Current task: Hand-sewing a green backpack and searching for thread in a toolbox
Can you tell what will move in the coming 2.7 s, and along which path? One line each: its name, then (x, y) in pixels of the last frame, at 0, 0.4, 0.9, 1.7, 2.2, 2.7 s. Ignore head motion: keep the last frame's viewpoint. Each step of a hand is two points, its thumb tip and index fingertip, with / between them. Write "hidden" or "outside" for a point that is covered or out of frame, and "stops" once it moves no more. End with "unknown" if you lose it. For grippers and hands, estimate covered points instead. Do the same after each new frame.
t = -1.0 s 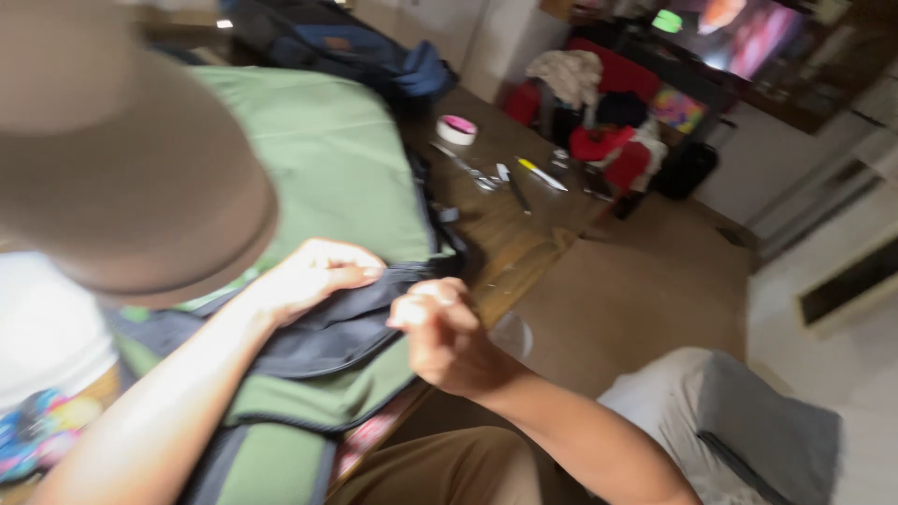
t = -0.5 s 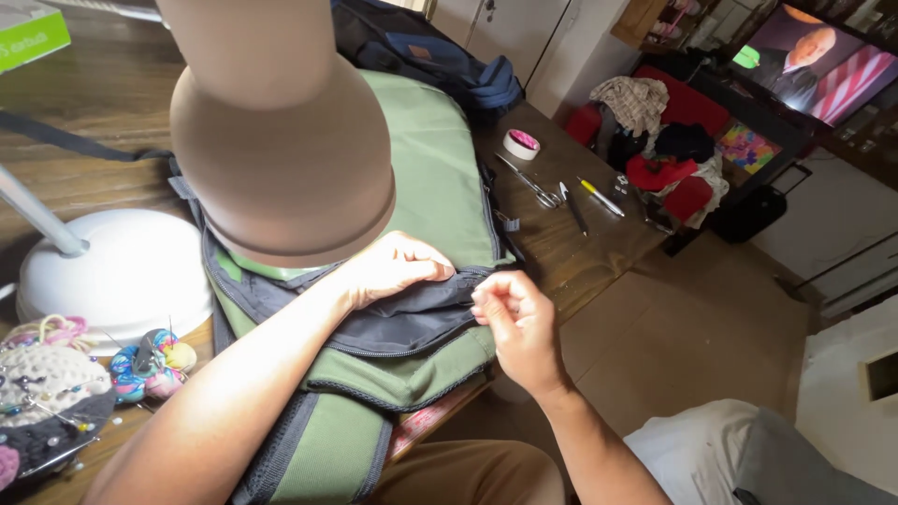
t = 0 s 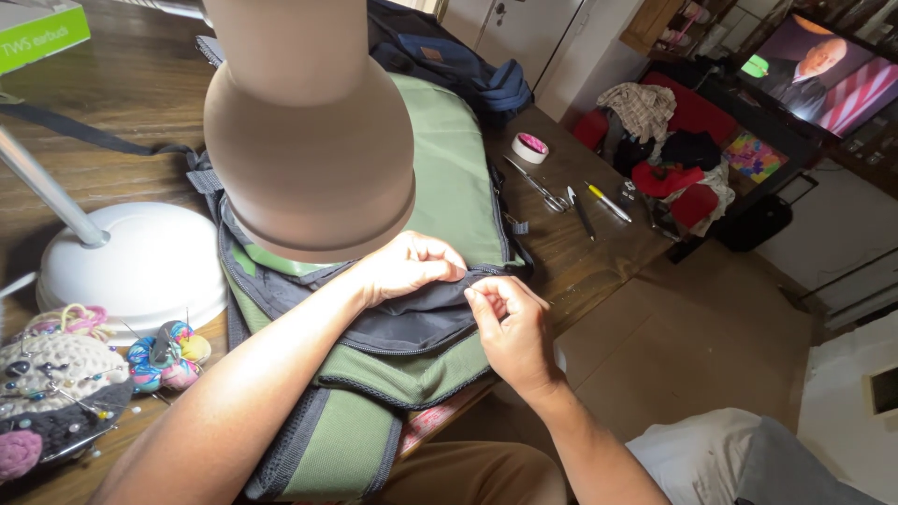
right hand: (471, 289)/(474, 296) (477, 287)/(478, 290) (483, 275)/(483, 279) (466, 288)/(466, 296) (468, 289)/(467, 298) (462, 292)/(465, 303)

